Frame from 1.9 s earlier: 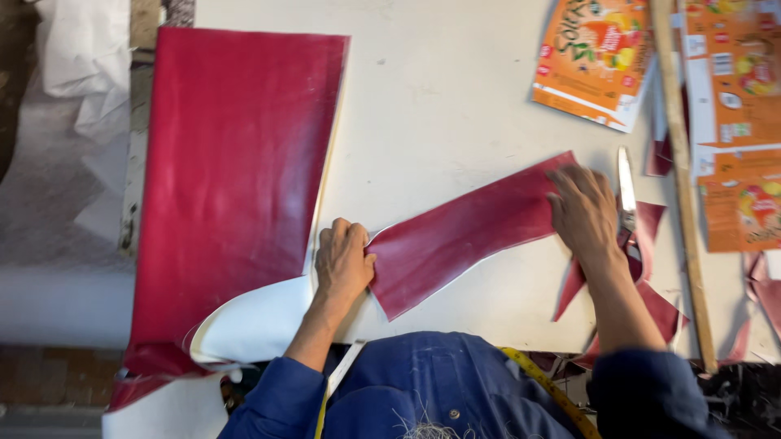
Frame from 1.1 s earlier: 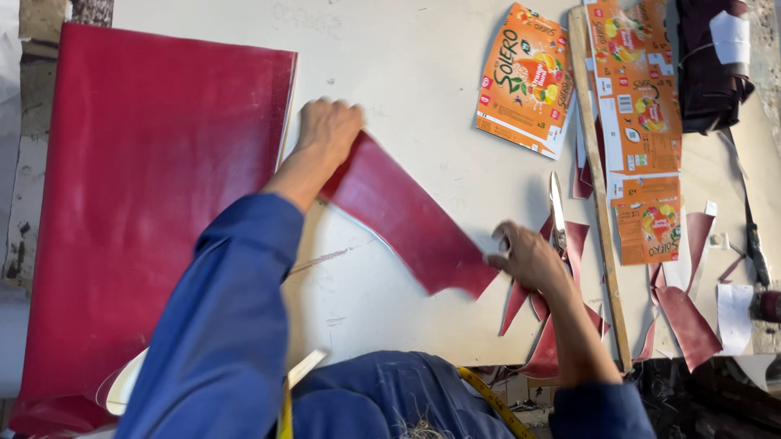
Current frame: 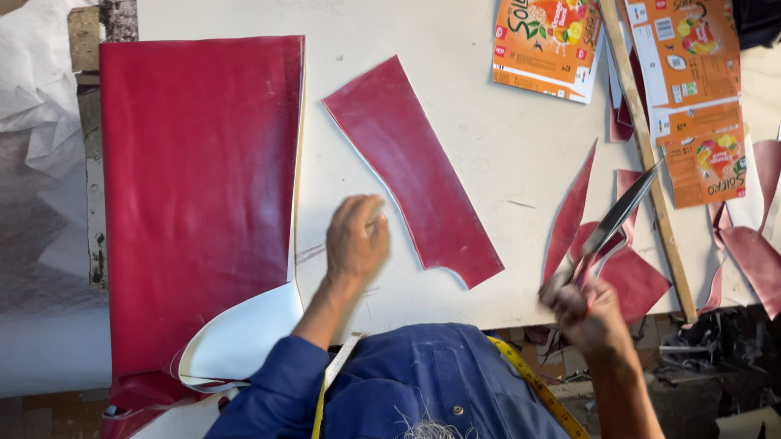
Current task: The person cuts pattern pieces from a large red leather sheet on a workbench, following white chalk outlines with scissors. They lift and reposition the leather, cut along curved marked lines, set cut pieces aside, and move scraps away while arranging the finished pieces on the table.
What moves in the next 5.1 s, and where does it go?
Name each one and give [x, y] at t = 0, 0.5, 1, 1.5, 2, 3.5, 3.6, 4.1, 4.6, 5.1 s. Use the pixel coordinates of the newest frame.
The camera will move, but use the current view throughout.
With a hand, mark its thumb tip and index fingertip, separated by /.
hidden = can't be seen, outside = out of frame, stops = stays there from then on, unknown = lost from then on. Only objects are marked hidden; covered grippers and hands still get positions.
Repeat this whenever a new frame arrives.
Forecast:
red-handled scissors: [594, 244] [460, 336] [448, 332] [455, 334] [435, 315] [447, 313] [447, 313] [443, 301] [443, 298] [439, 288]
left hand: [385, 216]/[381, 195] [426, 239]/[435, 201] [426, 238]/[436, 203] [425, 234]/[436, 202] [423, 231]/[436, 201] [415, 256]/[414, 252] [417, 259]/[416, 254] [414, 231]/[409, 212] [413, 204]/[413, 163] [413, 204]/[413, 164]
right hand: [573, 290]/[572, 302] [491, 364]/[486, 397] [472, 370]/[456, 395] [482, 369]/[466, 392] [438, 347]/[444, 372] [442, 349]/[464, 373] [442, 347]/[464, 372] [438, 337]/[453, 362] [437, 334]/[447, 357] [437, 328]/[450, 350]

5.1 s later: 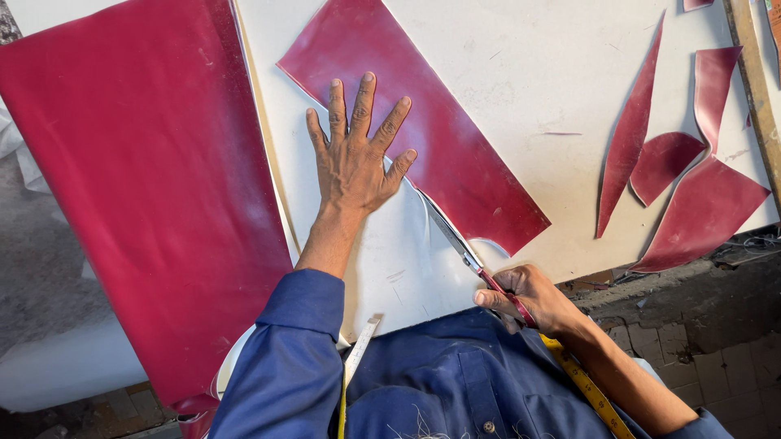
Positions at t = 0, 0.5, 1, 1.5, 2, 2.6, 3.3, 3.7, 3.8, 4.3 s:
red-handled scissors: [471, 260] [458, 242] [453, 224] [443, 207] [445, 200] [434, 187] [415, 171] [411, 170] [410, 172] [400, 172]
left hand: [419, 153]/[408, 101] [402, 141]/[407, 104] [391, 134]/[387, 92] [352, 90]/[386, 79] [339, 100]/[388, 80] [337, 99]/[389, 82] stops
right hand: [475, 295]/[494, 312] [466, 277]/[489, 294] [461, 256]/[489, 274] [456, 238]/[483, 257] [454, 230]/[478, 247] [444, 221]/[483, 230] [424, 207]/[462, 216] [415, 211]/[454, 210] [412, 209]/[449, 213] [403, 215]/[443, 215]

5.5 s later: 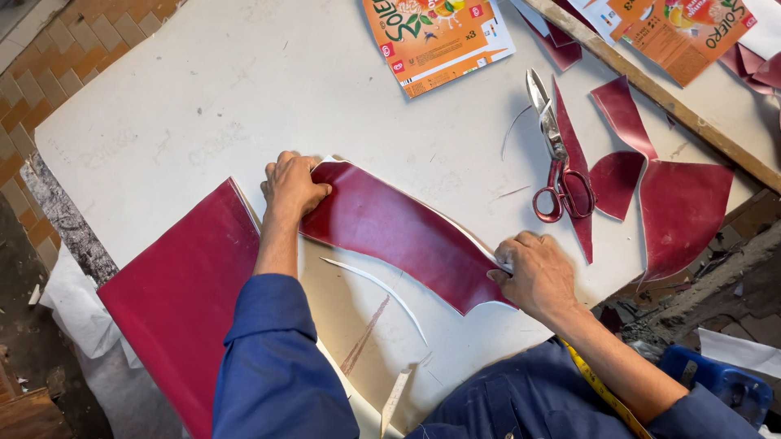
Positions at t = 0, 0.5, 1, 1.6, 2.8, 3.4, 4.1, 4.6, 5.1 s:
red leather pattern piece: [400, 234] [425, 243] [430, 248] [431, 245] [413, 250] [400, 206] [394, 214] [390, 206] [396, 203]
curved white trimming strip: [386, 288] [386, 288] [386, 288] [386, 288] [386, 288] [386, 288] [386, 288] [478, 203] [510, 140]
left hand: [330, 189]/[317, 165] [304, 237]/[317, 232] [337, 238]/[347, 219] [414, 242]/[406, 198] [336, 223]/[297, 211] [449, 288]/[440, 289] [423, 259]/[365, 259] [429, 237]/[378, 227] [459, 254]/[435, 234]
right hand: [493, 277]/[502, 261] [541, 281]/[530, 274] [530, 308]/[519, 285] [497, 271]/[487, 236] [487, 240]/[489, 216] [324, 141]/[302, 139] [687, 137]/[685, 123] [502, 213]/[501, 196] [549, 188]/[574, 177]

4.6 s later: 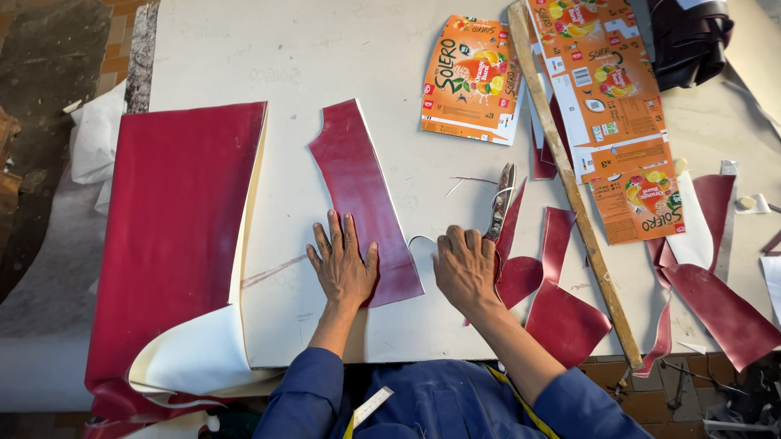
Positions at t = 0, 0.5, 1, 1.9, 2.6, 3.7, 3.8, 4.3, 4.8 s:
red-handled scissors: [498, 219] [498, 220] [504, 244] [441, 314] [426, 290] [424, 290] [425, 290] [416, 274] [407, 258]
curved white trimming strip: [425, 239] [476, 213] stops
left hand: [376, 241]/[346, 210] [387, 266]/[381, 242] [410, 301]/[410, 291] [402, 295]/[405, 280] [405, 297]/[406, 281] [401, 223]/[395, 188] [401, 223]/[395, 188] stops
right hand: [436, 258]/[443, 245] [481, 263]/[505, 268] [510, 270]/[507, 276] [456, 344]/[475, 371] [432, 316]/[460, 347] [429, 320]/[457, 350] [429, 321]/[457, 350] [418, 301]/[443, 329] [405, 286]/[432, 306]

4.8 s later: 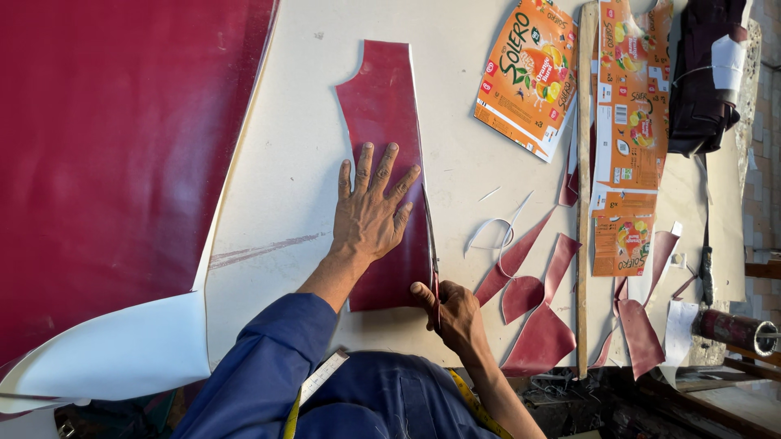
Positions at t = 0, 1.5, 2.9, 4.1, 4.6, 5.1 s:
red-handled scissors: [434, 262] [428, 219] [423, 181] [421, 139] [418, 123] [461, 134]
long narrow leather trimming: hidden hidden hidden [427, 218] [427, 218] [444, 218]
left hand: [411, 205]/[418, 168] [410, 149]/[409, 105] [406, 151]/[405, 105] [404, 150]/[400, 103] [406, 143]/[398, 104] [409, 149]/[399, 100]
right hand: [414, 286]/[423, 303] [411, 240]/[425, 276] [405, 199]/[420, 234] [402, 156]/[420, 194] [402, 134]/[420, 177] [439, 150]/[446, 186]

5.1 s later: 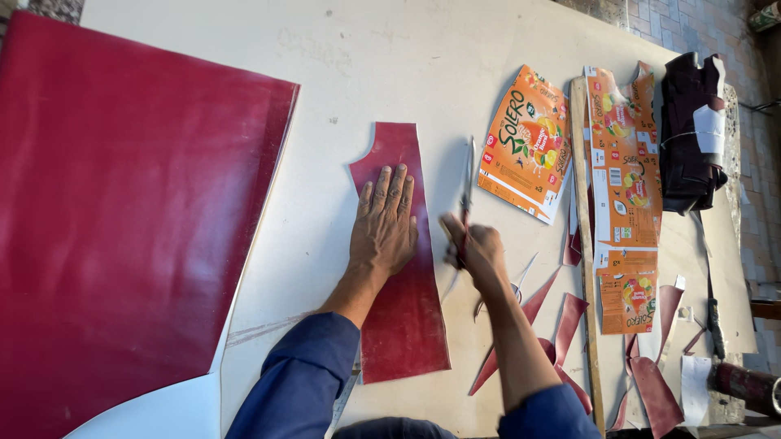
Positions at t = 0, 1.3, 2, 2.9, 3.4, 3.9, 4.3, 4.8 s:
red leather pattern piece: [398, 250] [426, 298] [471, 373] [358, 301] [366, 305] [362, 307] stops
red-handled scissors: [466, 205] [535, 307] stops
long narrow leather trimming: [453, 283] [527, 315] [559, 311] stops
left hand: [417, 218]/[407, 173] [428, 224]/[441, 211] [446, 339]/[453, 310] [294, 269]/[297, 236] [369, 296]/[381, 269] [368, 295]/[376, 276] [377, 280]/[372, 278] [373, 279]/[367, 276]
right hand: [445, 218]/[453, 250] [485, 386]/[491, 372] [511, 333]/[511, 275] [453, 332]/[473, 313] [479, 334]/[486, 320] [474, 339]/[481, 333] [474, 333]/[489, 321] [471, 333]/[490, 318]

